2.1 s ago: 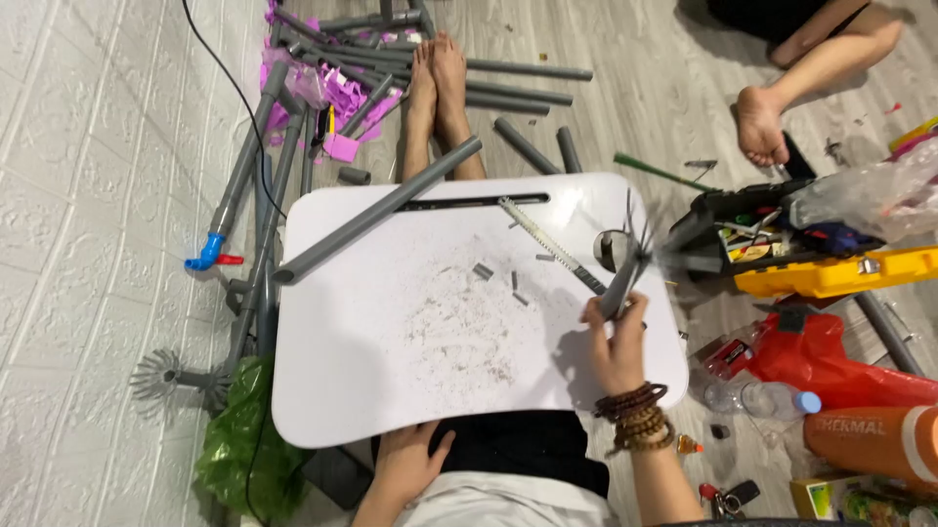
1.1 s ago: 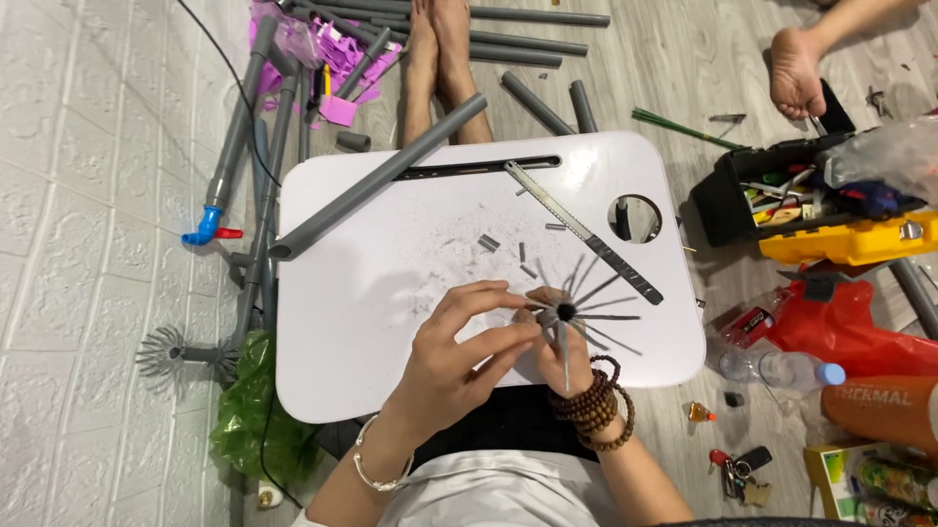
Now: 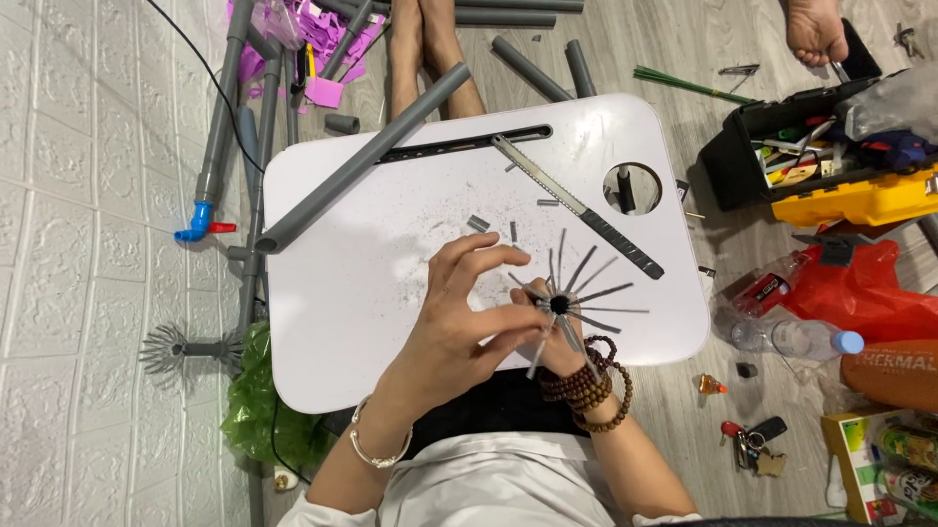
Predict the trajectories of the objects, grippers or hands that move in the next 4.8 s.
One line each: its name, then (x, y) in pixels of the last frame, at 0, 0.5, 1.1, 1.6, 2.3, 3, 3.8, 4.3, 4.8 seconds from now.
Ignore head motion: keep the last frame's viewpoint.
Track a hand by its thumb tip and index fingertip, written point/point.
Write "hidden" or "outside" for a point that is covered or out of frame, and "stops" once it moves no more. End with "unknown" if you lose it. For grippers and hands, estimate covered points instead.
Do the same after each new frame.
left hand: (541, 342)/(543, 327) (548, 367)/(548, 355) (542, 359)/(542, 345) (530, 327)/(535, 305) (534, 357)/(537, 324) (514, 320)/(520, 308) (503, 326)/(515, 315) (500, 432)/(509, 414) (439, 404)/(445, 395)
right hand: (520, 306)/(522, 288) (548, 286)/(529, 287) (511, 288)/(517, 301) (522, 297)/(519, 295) (528, 299)/(524, 286) (521, 297)/(518, 291) (527, 296)/(521, 295) (515, 287)/(521, 305) (514, 292)/(521, 311)

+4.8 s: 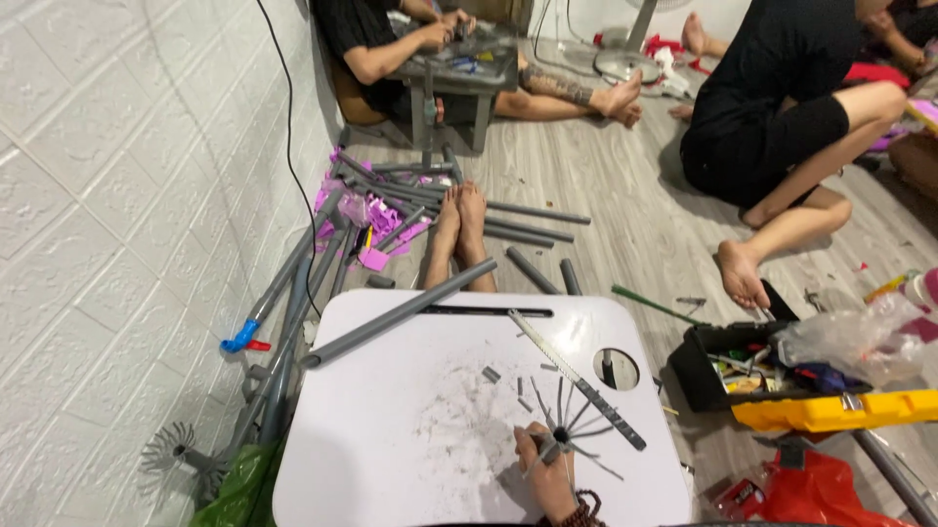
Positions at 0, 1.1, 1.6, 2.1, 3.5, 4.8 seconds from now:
gray PVC pipe with splayed strips: (561, 435) (576, 428) (580, 436) (572, 436) (570, 437) (580, 422)
right hand: (520, 427)/(525, 447) (534, 426)/(537, 433) (534, 429)/(540, 444) (527, 436)/(525, 434) (529, 468)/(533, 461) (543, 414)/(535, 424)

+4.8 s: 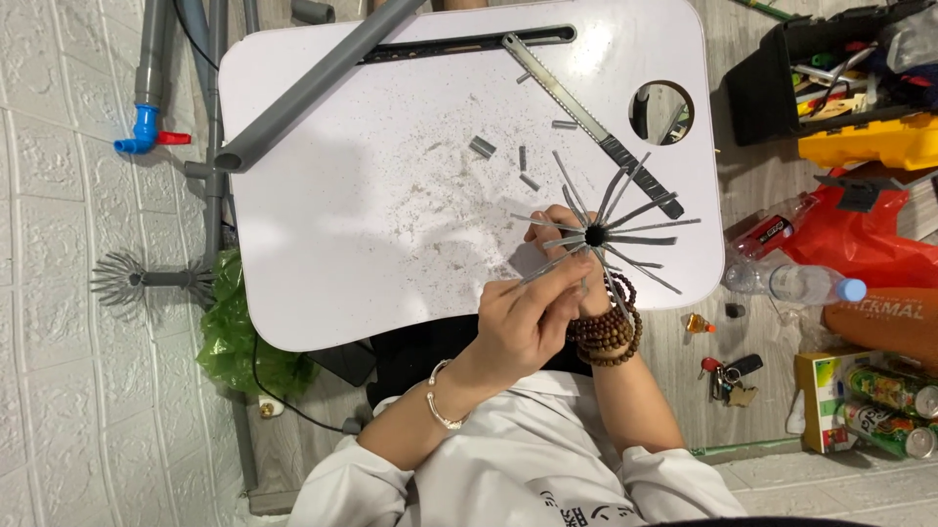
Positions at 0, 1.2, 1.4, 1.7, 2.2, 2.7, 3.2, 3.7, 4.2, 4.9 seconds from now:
gray PVC pipe with splayed strips: (594, 236) (589, 234) (596, 231) (582, 236) (590, 239) (590, 238) (581, 239) stops
left hand: (582, 290)/(579, 258) (569, 279)/(573, 267) (558, 290)/(561, 263) (519, 272)/(527, 260) (561, 292)/(572, 277) (577, 292)/(575, 269) (577, 283)/(578, 266) (566, 264)/(561, 247) (545, 293)/(531, 271) (588, 307)/(585, 289)
right hand: (546, 220)/(536, 230) (531, 228)/(528, 230) (545, 228)/(541, 237) (524, 228)/(534, 246) (528, 227)/(560, 253) (522, 226)/(548, 245) (520, 225)/(546, 252) (531, 227)/(535, 244) (528, 233)/(527, 230) (534, 226)/(533, 237)

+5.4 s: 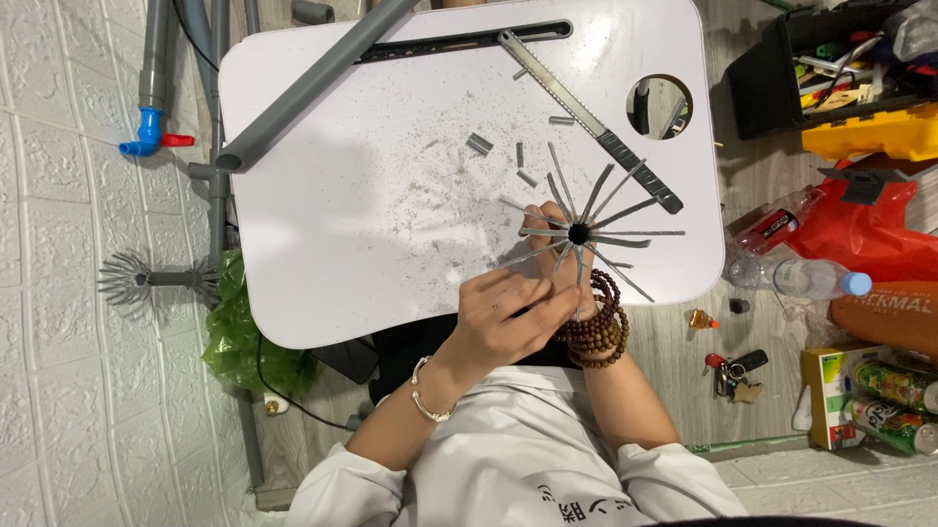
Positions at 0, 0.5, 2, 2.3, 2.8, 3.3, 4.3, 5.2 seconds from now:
gray PVC pipe with splayed strips: (577, 233) (579, 225) (559, 228) (554, 224) (549, 222) (546, 230) (537, 236) (544, 238)
left hand: (575, 303)/(575, 294) (562, 293)/(575, 276) (577, 290)/(567, 275) (571, 279)/(562, 265) (565, 302)/(548, 290) (573, 290)/(564, 274) (555, 309)/(543, 296) (571, 326)/(552, 292)
right hand: (528, 218)/(531, 236) (533, 210)/(530, 225) (569, 218)/(542, 208) (555, 223)/(535, 217) (511, 229)/(513, 233) (508, 241)/(517, 243) (513, 228)/(513, 239) (515, 226)/(511, 233)

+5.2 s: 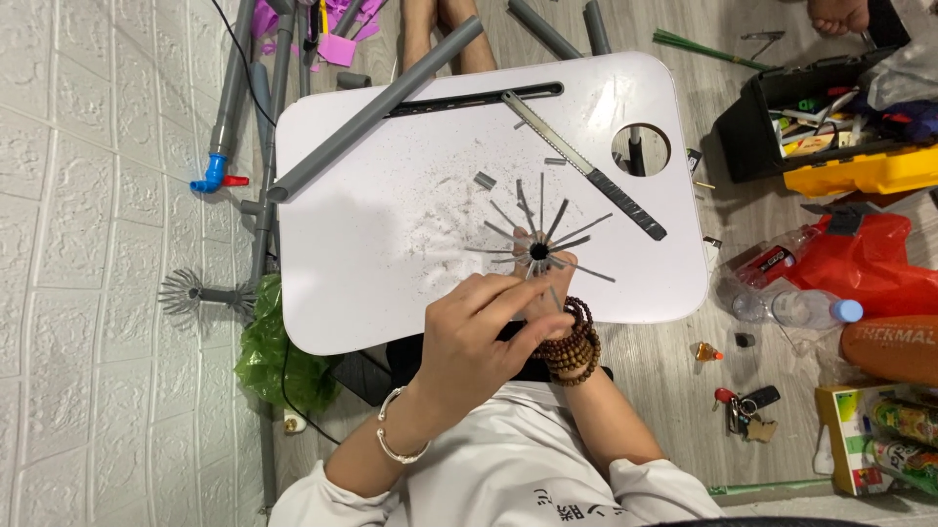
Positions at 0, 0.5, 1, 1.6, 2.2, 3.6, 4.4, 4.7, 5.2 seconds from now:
left hand: (555, 316)/(538, 286) (546, 307)/(547, 292) (537, 305)/(540, 287) (538, 307)/(543, 288) (543, 296)/(544, 278) (561, 317)/(546, 292) (548, 314)/(540, 309) (556, 331)/(528, 300) (552, 308)/(538, 290)
right hand: (516, 248)/(514, 254) (561, 252)/(525, 239) (545, 282)/(522, 250) (551, 283)/(533, 252) (550, 243)/(541, 251) (538, 250)/(519, 244) (538, 253)/(526, 247) (530, 246)/(525, 250) (516, 247)/(518, 262)

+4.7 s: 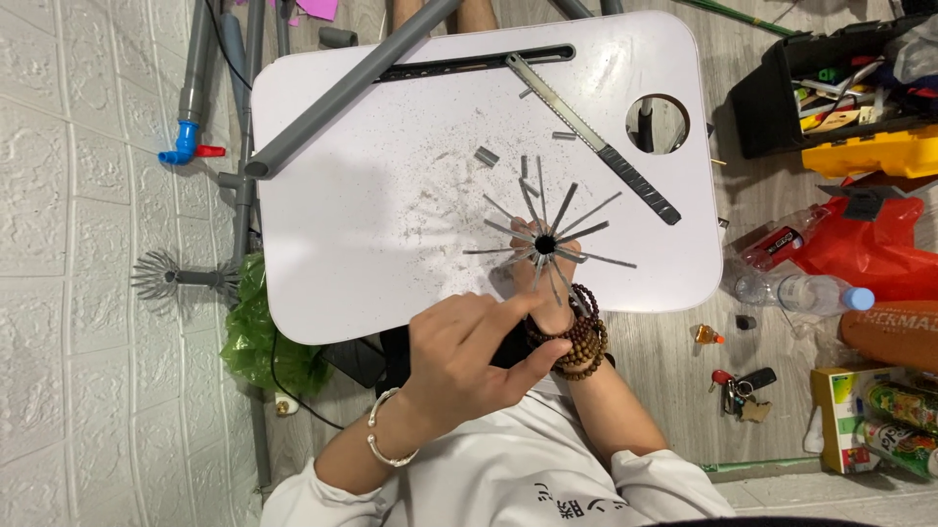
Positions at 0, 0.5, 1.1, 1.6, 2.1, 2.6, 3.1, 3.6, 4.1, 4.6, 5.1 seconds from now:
gray PVC pipe with splayed strips: (545, 244) (535, 246) (542, 242) (542, 242) (535, 248) (528, 247) (530, 246) (528, 245) (526, 242) (535, 244) (528, 248)
left hand: (563, 333)/(533, 300) (559, 306)/(544, 289) (554, 317)/(536, 295) (538, 307)/(540, 293) (563, 307)/(548, 288) (547, 297)/(531, 280) (536, 275)/(530, 264) (538, 271)/(532, 267) (533, 279)/(524, 280) (550, 301)/(529, 274) (544, 319)/(528, 292)
right hand: (532, 230)/(527, 234) (517, 231)/(519, 247) (513, 244)/(517, 254) (523, 254)/(516, 243) (496, 265)/(501, 251) (505, 261)/(510, 246) (502, 238)/(504, 231) (501, 240)/(505, 236) (500, 241)/(503, 233) (505, 249)/(512, 253) (500, 253)/(512, 263)

